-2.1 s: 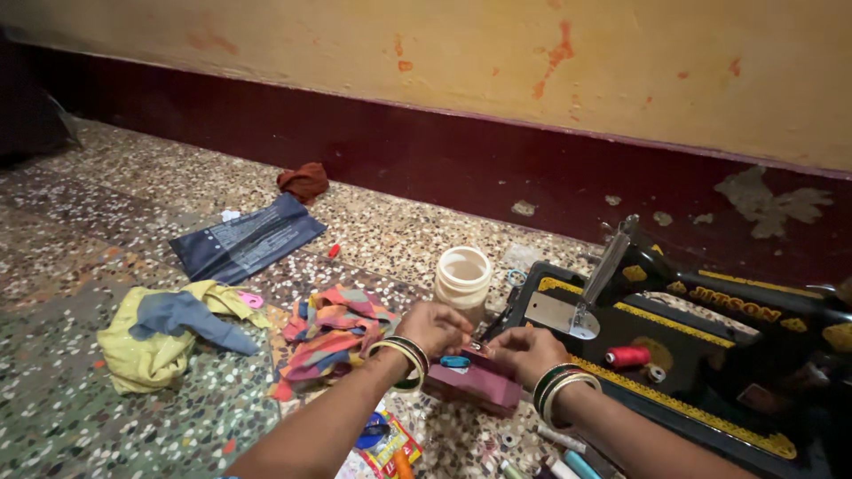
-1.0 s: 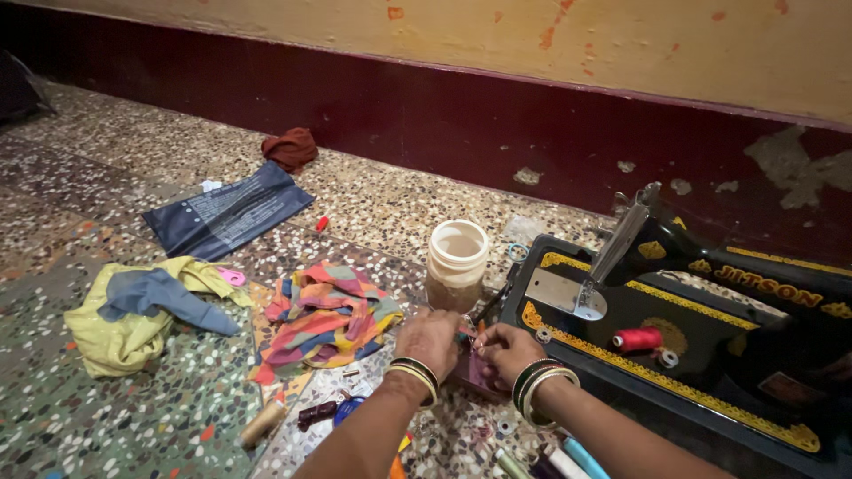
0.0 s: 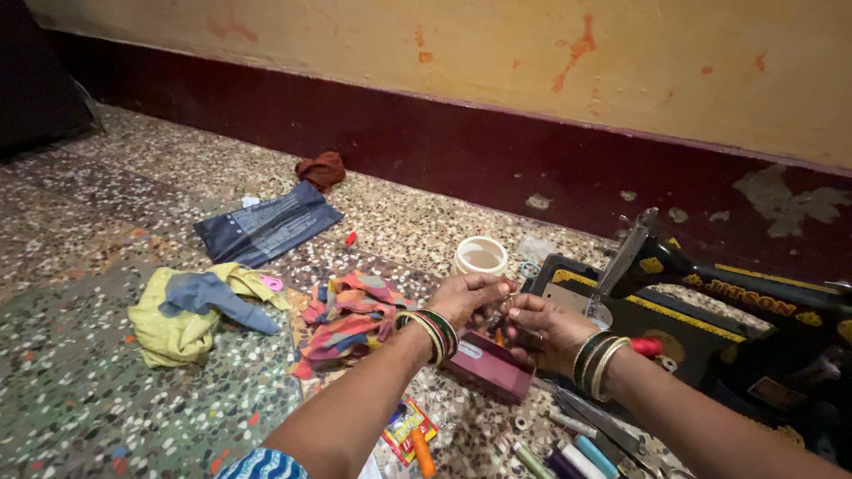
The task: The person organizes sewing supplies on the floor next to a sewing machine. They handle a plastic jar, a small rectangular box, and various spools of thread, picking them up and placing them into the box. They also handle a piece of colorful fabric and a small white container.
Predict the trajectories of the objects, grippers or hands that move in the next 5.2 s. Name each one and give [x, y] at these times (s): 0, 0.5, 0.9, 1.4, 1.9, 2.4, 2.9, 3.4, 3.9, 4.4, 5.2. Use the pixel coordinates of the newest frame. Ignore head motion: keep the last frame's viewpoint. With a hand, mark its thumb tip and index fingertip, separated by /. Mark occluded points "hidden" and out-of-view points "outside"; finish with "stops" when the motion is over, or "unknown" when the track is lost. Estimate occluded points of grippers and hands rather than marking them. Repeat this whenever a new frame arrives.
blue plastic clip with bunch of safety pins: [498, 306] [475, 278] [488, 269] [493, 284] [495, 285] [493, 291] [491, 282] [494, 282] [499, 277] [498, 279] [510, 256]
left hand: [504, 288]/[510, 289] [483, 281]/[497, 257] [490, 271]/[499, 255] [495, 273]/[504, 262] [496, 255]/[494, 252] [496, 255]/[499, 242] [494, 246]/[489, 237] [489, 249]/[485, 239] [491, 249]/[490, 233] [493, 251]/[485, 241] [505, 270]/[492, 262]
right hand: [513, 312]/[510, 312] [506, 297]/[503, 298] [508, 295]/[504, 295] [514, 290]/[510, 289] [512, 284]/[501, 270] [506, 286]/[495, 285] [507, 278]/[495, 271] [510, 274]/[493, 269] [517, 267]/[497, 261] [513, 269]/[492, 261] [521, 248]/[508, 243]

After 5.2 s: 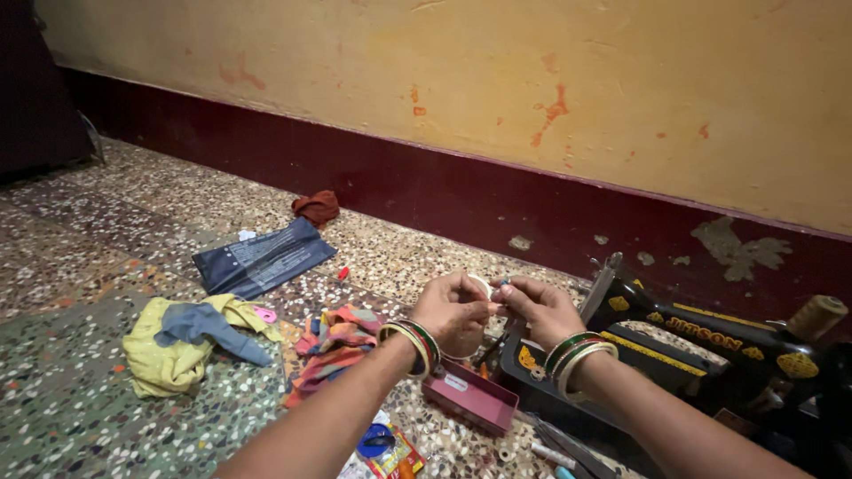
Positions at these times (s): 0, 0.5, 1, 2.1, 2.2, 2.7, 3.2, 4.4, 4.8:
blue plastic clip with bunch of safety pins: [497, 295] [511, 302] [514, 299] [493, 323] [486, 323] [455, 317] [484, 319] [496, 311] [497, 319]
left hand: [492, 308]/[481, 300] [502, 294]/[506, 295] [500, 296]/[502, 296] [477, 312]/[470, 313] [471, 314]/[466, 312] [460, 298]/[454, 302] [476, 298]/[476, 308] [488, 297]/[489, 309] [487, 300]/[489, 309]
right hand: [507, 288]/[495, 283] [512, 293]/[509, 291] [526, 279]/[511, 283] [493, 294]/[489, 303] [494, 289]/[484, 297] [476, 305]/[471, 304] [491, 317]/[494, 310] [497, 320]/[511, 311] [515, 317]/[518, 313]

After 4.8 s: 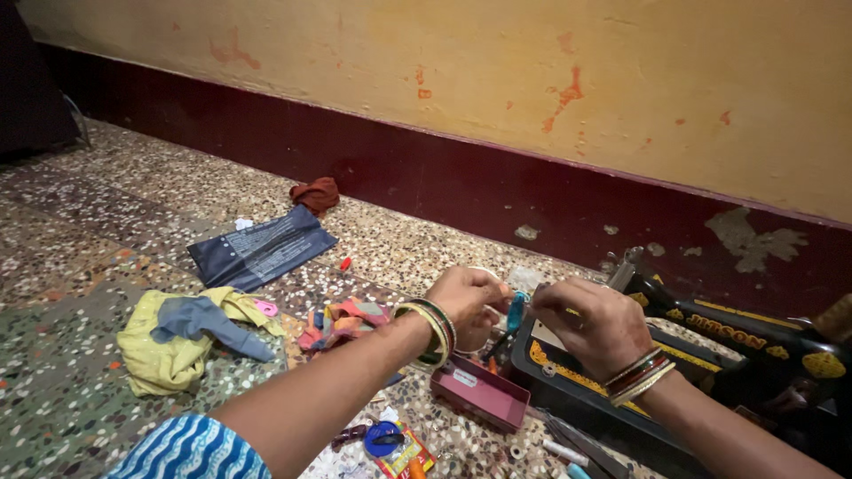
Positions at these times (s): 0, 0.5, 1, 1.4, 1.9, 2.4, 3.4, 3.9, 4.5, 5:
left hand: [504, 291]/[506, 301] [506, 286]/[512, 289] [502, 286]/[507, 287] [504, 289]/[507, 285] [493, 286]/[497, 282] [504, 292]/[502, 289] [502, 291]/[508, 291] [502, 303]/[506, 294] [506, 305]/[501, 312] [500, 294]/[502, 304]
right hand: [536, 310]/[540, 306] [531, 314]/[517, 292] [530, 308]/[527, 291] [522, 299]/[516, 276] [535, 303]/[526, 295] [533, 299]/[526, 294] [530, 308]/[526, 305] [521, 311]/[517, 308] [525, 307]/[510, 301] [517, 318]/[515, 300]

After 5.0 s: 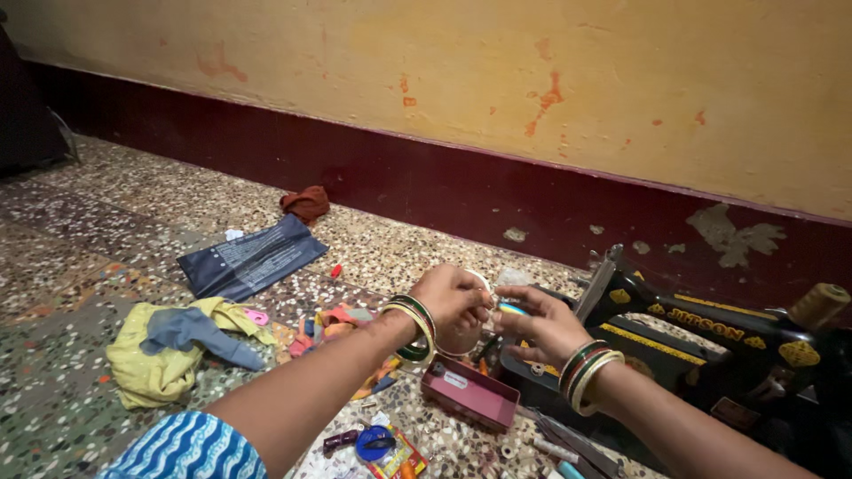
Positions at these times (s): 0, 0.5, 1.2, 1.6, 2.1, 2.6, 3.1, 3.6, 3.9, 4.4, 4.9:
blue plastic clip with bunch of safety pins: [509, 309] [522, 302] [507, 289] [528, 288] [492, 340] [487, 342] [478, 346] [477, 336] [474, 334] [469, 339] [459, 364]
left hand: [484, 295]/[487, 305] [490, 316]/[486, 336] [502, 294]/[499, 304] [513, 327]/[520, 303] [481, 336]/[481, 338] [473, 308]/[473, 313] [467, 327]/[467, 324] [461, 325]/[466, 321] [465, 325]/[463, 326] [462, 339]/[459, 339] [447, 378]/[448, 372]
right hand: [501, 317]/[499, 300] [529, 290]/[517, 292] [513, 299]/[500, 292] [522, 280]/[518, 282] [494, 351]/[478, 335] [489, 354]/[482, 347] [483, 357]/[480, 350] [482, 347]/[480, 340] [476, 345]/[475, 335] [470, 351]/[469, 339] [464, 375]/[464, 359]

